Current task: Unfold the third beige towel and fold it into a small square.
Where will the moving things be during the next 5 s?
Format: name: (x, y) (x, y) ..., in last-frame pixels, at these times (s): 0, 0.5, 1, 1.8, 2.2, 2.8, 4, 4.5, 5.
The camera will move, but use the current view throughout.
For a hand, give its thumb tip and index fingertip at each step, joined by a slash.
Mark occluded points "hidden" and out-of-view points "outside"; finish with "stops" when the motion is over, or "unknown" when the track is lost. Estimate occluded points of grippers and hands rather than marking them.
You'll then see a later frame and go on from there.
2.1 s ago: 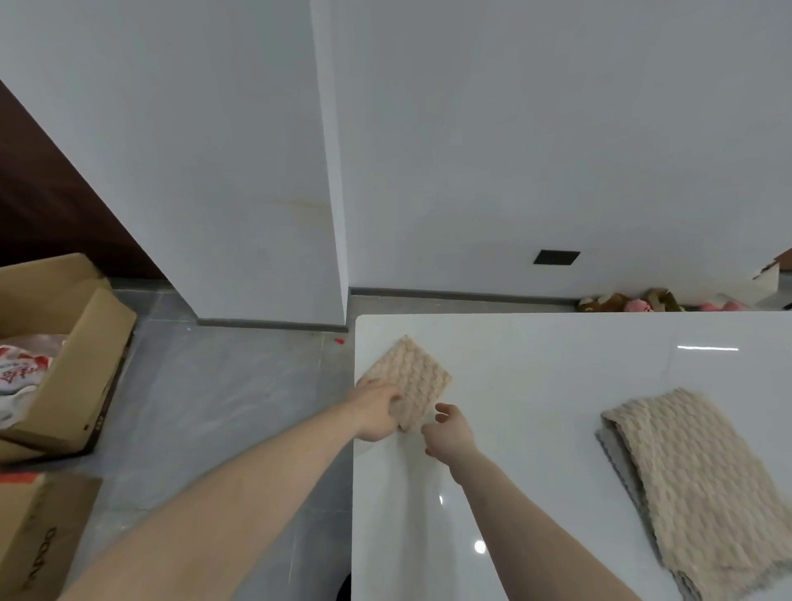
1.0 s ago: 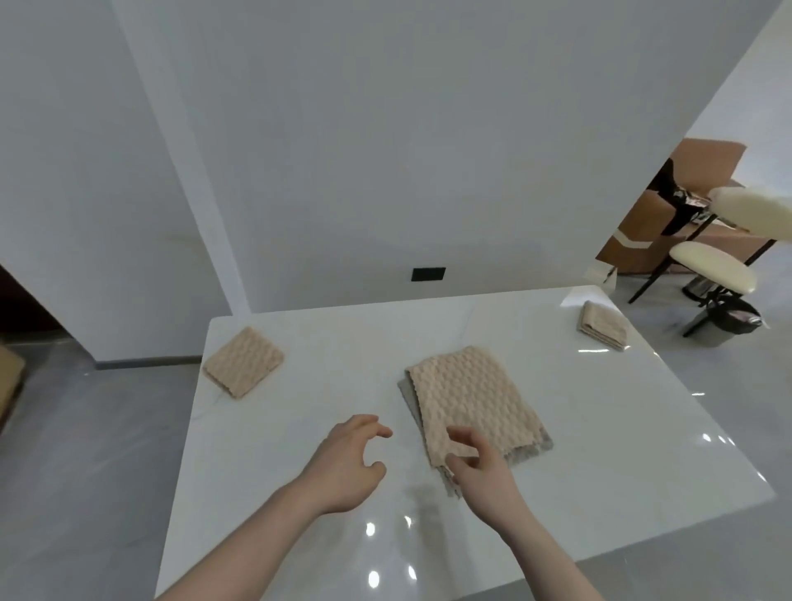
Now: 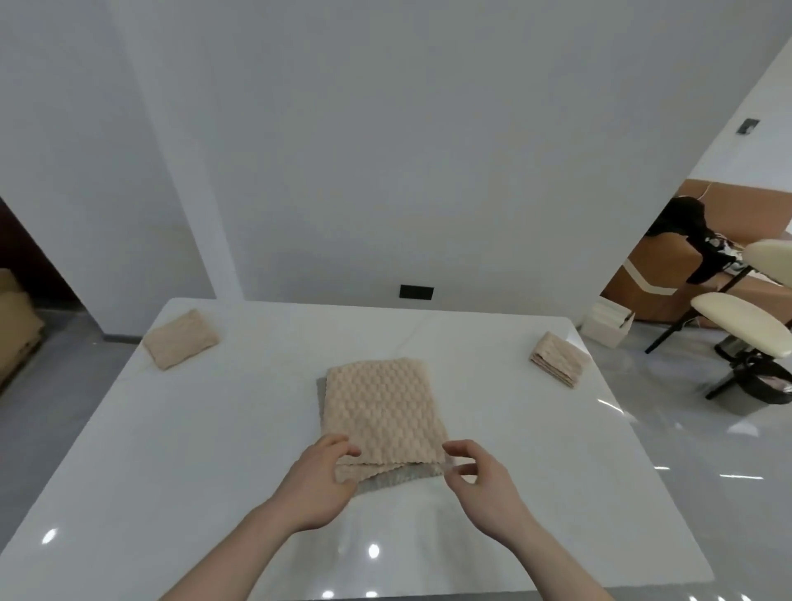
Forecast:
beige textured towel: (384, 411) (384, 411) (381, 413) (382, 413) (380, 413) (390, 413) (391, 529) (391, 503) (388, 492)
left hand: (355, 474)/(361, 447) (349, 466)/(354, 443) (352, 468)/(355, 442) (337, 471)/(349, 461) (336, 468)/(345, 459) (329, 443)/(344, 433) (318, 509)/(322, 507) (327, 473)/(335, 477) (331, 479)/(334, 479)
right hand: (447, 467)/(443, 447) (438, 459)/(431, 436) (415, 467)/(414, 448) (426, 462)/(418, 447) (427, 462)/(419, 453) (448, 437)/(437, 428) (464, 498)/(459, 500) (457, 472)/(447, 468) (459, 477)/(448, 474)

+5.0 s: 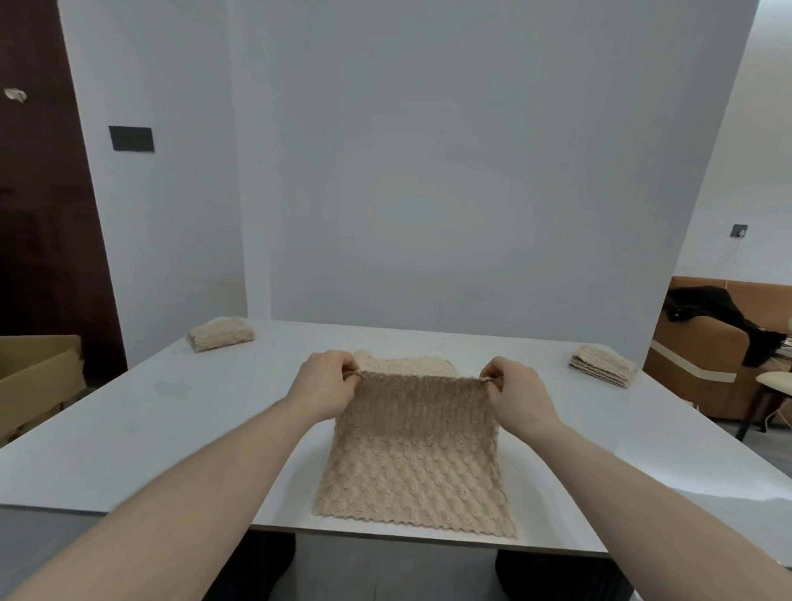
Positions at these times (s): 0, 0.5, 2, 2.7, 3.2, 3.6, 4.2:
beige textured towel: (417, 449) (417, 486) (426, 482) (425, 482) (426, 478) (429, 479) (420, 478)
left hand: (354, 373)/(357, 378) (342, 454)/(346, 457) (442, 499)/(429, 448) (445, 497)/(429, 450) (457, 489)/(433, 443) (390, 472)/(376, 436) (382, 463)/(372, 432)
right hand: (496, 383)/(483, 381) (503, 474)/(491, 471) (494, 453)/(502, 440) (488, 462)/(497, 476) (497, 459)/(505, 446) (512, 462)/(512, 429) (478, 474)/(486, 437)

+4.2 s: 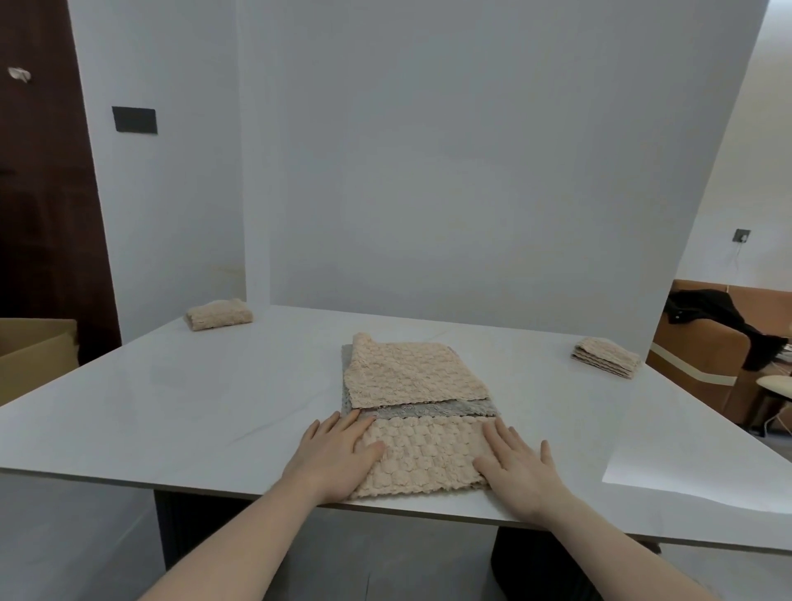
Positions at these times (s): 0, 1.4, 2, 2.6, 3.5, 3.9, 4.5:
beige textured towel: (421, 455) (390, 454) (387, 456) (394, 454) (390, 461) (389, 477) (455, 412)
left hand: (381, 437)/(371, 408) (353, 401)/(339, 439) (380, 438)/(375, 394) (370, 446)/(377, 413) (359, 430)/(348, 426) (363, 440)/(352, 416) (422, 347)/(386, 339)
right hand: (480, 452)/(489, 417) (376, 423)/(383, 397) (398, 457)/(402, 417) (410, 449)/(416, 409) (419, 449)/(427, 416) (418, 452)/(428, 419) (504, 355)/(497, 351)

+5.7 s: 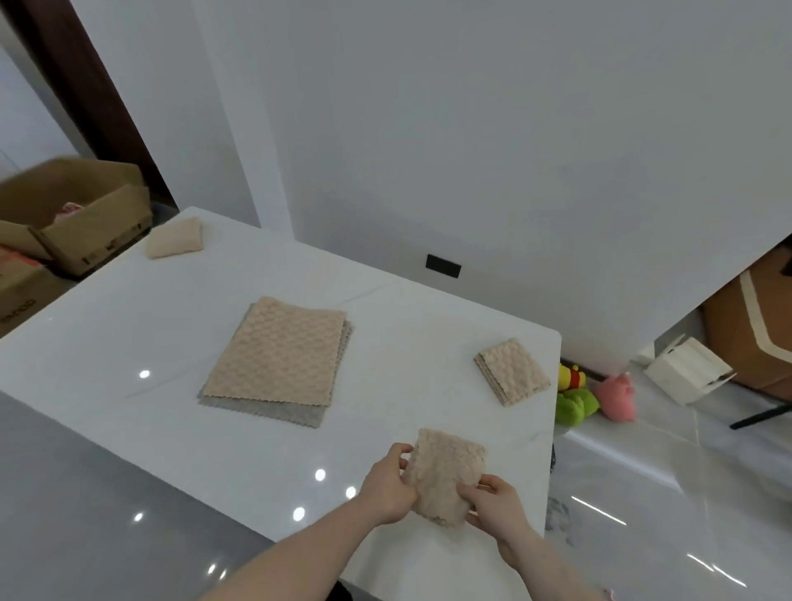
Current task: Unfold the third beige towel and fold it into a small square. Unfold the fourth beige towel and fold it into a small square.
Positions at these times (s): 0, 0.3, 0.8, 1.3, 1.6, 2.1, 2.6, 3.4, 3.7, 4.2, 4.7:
beige textured towel: (445, 476) (494, 458) (505, 464) (495, 457) stops
left hand: (421, 486)/(417, 453) (465, 474)/(470, 441) (480, 463)/(485, 436) (367, 470)/(379, 447) (268, 444)/(285, 422) (169, 431)/(188, 409) (128, 442)/(153, 421) (210, 390)/(227, 377) (217, 393)/(228, 385) (206, 382)/(206, 389) (195, 388)/(203, 378)
right hand: (459, 491)/(463, 485) (504, 480)/(510, 477) (511, 488)/(515, 491) (426, 464)/(432, 438) (347, 441)/(350, 416) (255, 435)/(264, 410) (230, 448)/(239, 423) (279, 401)/(287, 381) (285, 409)/(288, 390) (282, 407)/(289, 392) (290, 400)/(290, 392)

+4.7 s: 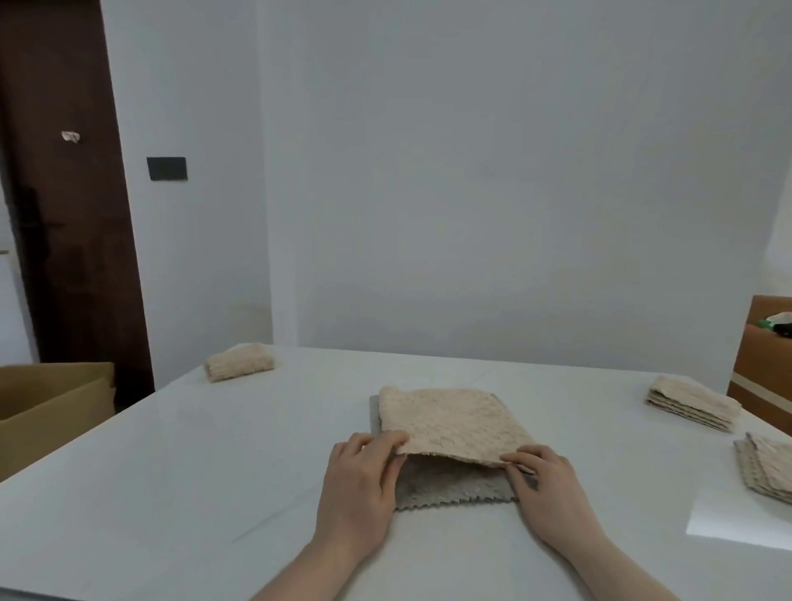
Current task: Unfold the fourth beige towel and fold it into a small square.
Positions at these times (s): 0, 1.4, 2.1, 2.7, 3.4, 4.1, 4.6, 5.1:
beige textured towel: (452, 426) (453, 447) (454, 553) (450, 565) (451, 568) (453, 544) (449, 559) (451, 567)
left hand: (398, 453)/(406, 435) (327, 331)/(326, 344) (344, 433)/(326, 460) (360, 461)/(346, 483) (360, 455)/(365, 462) (342, 492)/(345, 501) (323, 576)/(330, 576) outside
right hand: (509, 471)/(500, 462) (600, 361)/(588, 352) (556, 457)/(552, 464) (519, 487)/(509, 487) (529, 476)/(513, 468) (569, 524)/(553, 526) outside outside

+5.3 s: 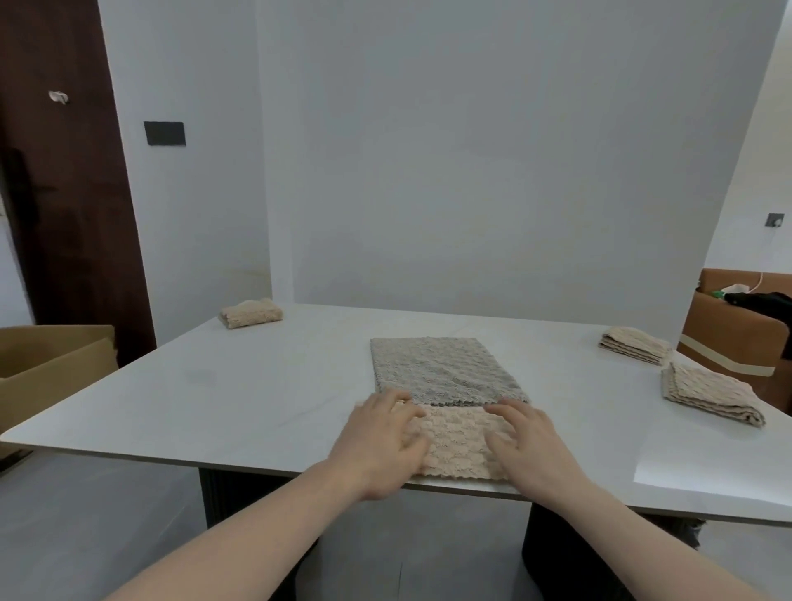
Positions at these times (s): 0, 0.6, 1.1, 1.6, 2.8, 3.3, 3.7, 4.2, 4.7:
beige textured towel: (449, 442) (439, 444) (441, 444) (439, 440) (387, 435) (386, 438) (389, 439) (391, 432) (390, 365)
left hand: (427, 431)/(427, 413) (384, 433)/(368, 400) (368, 427)/(355, 399) (373, 430)/(356, 401) (357, 399)/(352, 400) (360, 416)/(353, 397) (353, 419)/(353, 400) (374, 422)/(357, 408) (360, 363)/(357, 361)
right hand: (488, 431)/(481, 409) (497, 439)/(520, 413) (511, 440)/(522, 444) (499, 398)/(506, 403) (403, 430)/(409, 400) (403, 432)/(413, 401) (403, 432)/(433, 395) (405, 431)/(433, 390) (412, 375)/(410, 367)

